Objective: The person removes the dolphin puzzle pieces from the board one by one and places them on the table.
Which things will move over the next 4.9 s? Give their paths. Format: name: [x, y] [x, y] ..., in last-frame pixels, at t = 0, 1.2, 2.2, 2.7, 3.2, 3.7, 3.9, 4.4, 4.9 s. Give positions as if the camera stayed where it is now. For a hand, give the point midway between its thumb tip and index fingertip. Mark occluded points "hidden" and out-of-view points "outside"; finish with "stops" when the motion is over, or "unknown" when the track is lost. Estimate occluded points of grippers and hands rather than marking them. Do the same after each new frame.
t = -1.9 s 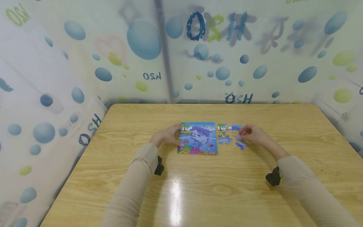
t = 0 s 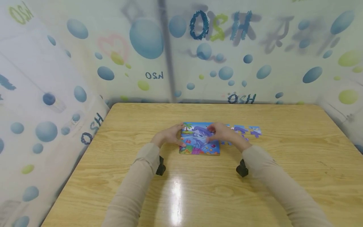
puzzle piece with dolphin tail: [211, 138] [210, 137] [215, 133] [229, 133] [247, 133] [259, 138] [259, 139] [258, 141] [258, 142]
right hand: [203, 135] [204, 136] [210, 136] [227, 134] [243, 135] [255, 139] [256, 140] stops

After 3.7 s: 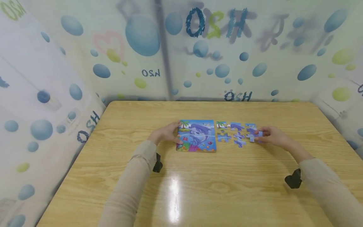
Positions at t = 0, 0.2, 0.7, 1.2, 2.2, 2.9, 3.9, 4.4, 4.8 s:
right hand: [251, 136] [252, 137] [251, 138] [250, 139] [240, 134] [206, 132] [183, 141] stops

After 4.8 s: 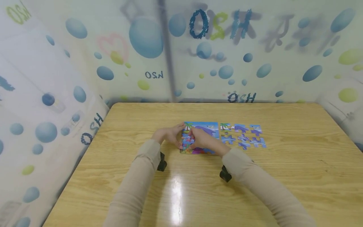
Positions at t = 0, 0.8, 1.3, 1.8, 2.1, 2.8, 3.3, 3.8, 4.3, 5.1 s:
puzzle piece with green coral: [188, 144] [200, 141] [215, 144] [230, 148] [231, 152] stops
right hand: [185, 143] [197, 137] [213, 139] [226, 144] [227, 147] [226, 148] [222, 142] [202, 141] [194, 146] [195, 145]

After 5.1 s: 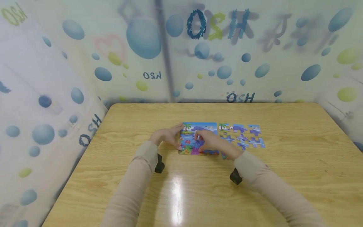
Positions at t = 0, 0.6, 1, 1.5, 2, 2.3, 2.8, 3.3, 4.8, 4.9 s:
puzzle piece with pink coral: [197, 148] [198, 145] [210, 145] [231, 147] [245, 152] stops
right hand: [194, 146] [196, 143] [207, 142] [231, 145] [243, 150] [245, 152] [243, 149] [224, 142] [207, 141] [208, 141]

